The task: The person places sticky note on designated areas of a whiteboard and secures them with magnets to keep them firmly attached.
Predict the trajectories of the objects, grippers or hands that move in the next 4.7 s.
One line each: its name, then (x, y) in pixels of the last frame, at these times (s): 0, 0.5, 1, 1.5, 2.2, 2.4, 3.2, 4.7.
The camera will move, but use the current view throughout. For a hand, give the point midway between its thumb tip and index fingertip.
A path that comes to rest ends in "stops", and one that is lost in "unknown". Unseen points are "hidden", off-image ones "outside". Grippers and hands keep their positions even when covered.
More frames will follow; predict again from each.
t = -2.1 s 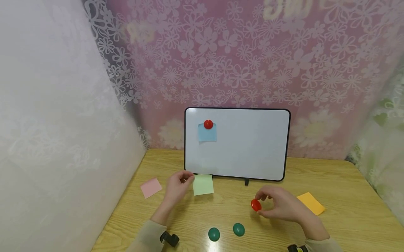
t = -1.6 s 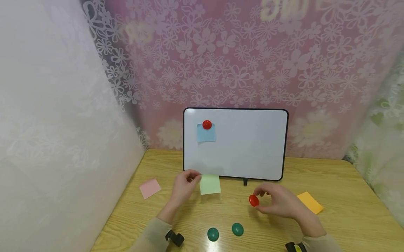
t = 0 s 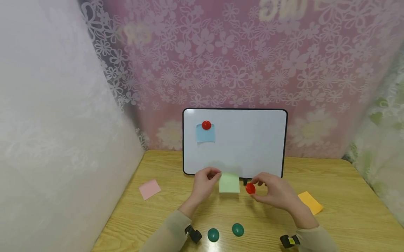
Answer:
light green sticky note: (229, 183) (233, 180) (235, 178) (237, 175) (240, 166) (240, 162) (242, 154) (241, 141)
red round magnet: (251, 188) (252, 185) (252, 182) (253, 177) (250, 166) (250, 162) (252, 150) (249, 140)
left hand: (226, 173) (229, 170) (231, 167) (234, 166) (238, 157) (238, 153) (241, 144) (238, 133)
right hand: (255, 190) (256, 187) (256, 184) (257, 179) (256, 168) (256, 164) (257, 152) (254, 141)

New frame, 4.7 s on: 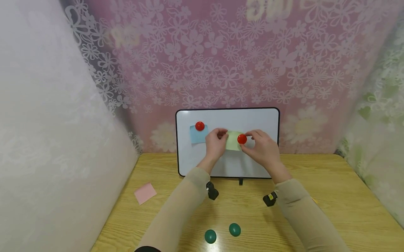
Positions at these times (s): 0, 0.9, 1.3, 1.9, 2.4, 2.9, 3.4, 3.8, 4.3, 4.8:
red round magnet: (242, 139) (241, 130) (240, 129) stops
left hand: (232, 133) (235, 128) (234, 127) (234, 128) (235, 128) (233, 128) (232, 129) (232, 132) (233, 140) (236, 149)
right hand: (247, 141) (247, 131) (246, 130) (244, 129) (245, 128) (243, 128) (244, 129) (246, 132) (247, 138) (250, 146)

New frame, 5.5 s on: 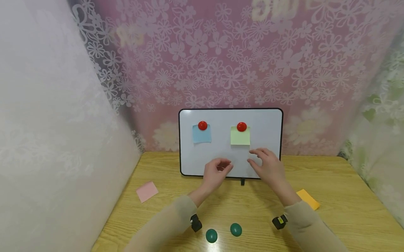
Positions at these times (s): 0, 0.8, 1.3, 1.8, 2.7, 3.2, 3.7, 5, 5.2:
left hand: (236, 163) (233, 182) (224, 186) (213, 187) (176, 190) (152, 188) (147, 187) stops
right hand: (253, 156) (251, 169) (252, 174) (250, 181) (248, 202) (249, 204) (250, 207) (238, 231) (237, 232)

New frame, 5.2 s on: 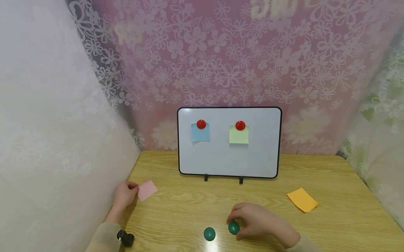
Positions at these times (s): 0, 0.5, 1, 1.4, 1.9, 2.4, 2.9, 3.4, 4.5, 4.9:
pink sticky note: (147, 190) (147, 188) (146, 189) (145, 188) (143, 191) (144, 189) (146, 189) (146, 190) (161, 189) (169, 186)
green round magnet: (234, 228) (233, 227) (234, 227) (234, 227) (234, 228) (234, 227) (235, 227) (235, 224) (233, 217) (233, 211)
left hand: (143, 187) (142, 186) (142, 186) (140, 185) (140, 184) (140, 184) (142, 183) (143, 181) (162, 177) (168, 176)
right hand: (235, 230) (235, 230) (236, 230) (236, 230) (237, 229) (236, 229) (237, 228) (238, 225) (237, 217) (237, 212)

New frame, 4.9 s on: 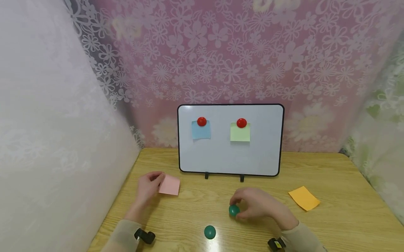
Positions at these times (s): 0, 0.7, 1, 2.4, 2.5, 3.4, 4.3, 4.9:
pink sticky note: (169, 185) (182, 183) (186, 181) (196, 177) (197, 176) (202, 172) (203, 169) (204, 167)
green round magnet: (234, 210) (232, 205) (230, 203) (223, 193) (222, 192) (219, 185) (214, 176) (212, 170)
left hand: (168, 174) (180, 171) (184, 170) (193, 166) (194, 166) (198, 162) (200, 159) (200, 158)
right hand: (237, 211) (235, 206) (233, 204) (226, 193) (226, 193) (222, 187) (217, 177) (216, 172)

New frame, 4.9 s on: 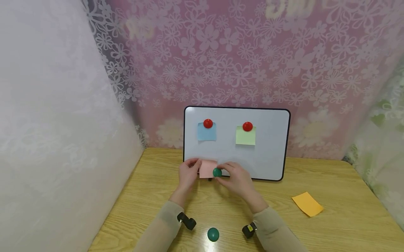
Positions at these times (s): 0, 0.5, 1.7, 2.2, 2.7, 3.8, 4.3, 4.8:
green round magnet: (217, 172) (216, 170) (214, 163) (212, 160) (211, 158) (210, 156) stops
right hand: (221, 174) (220, 171) (217, 163) (216, 161) (215, 159) (214, 157) stops

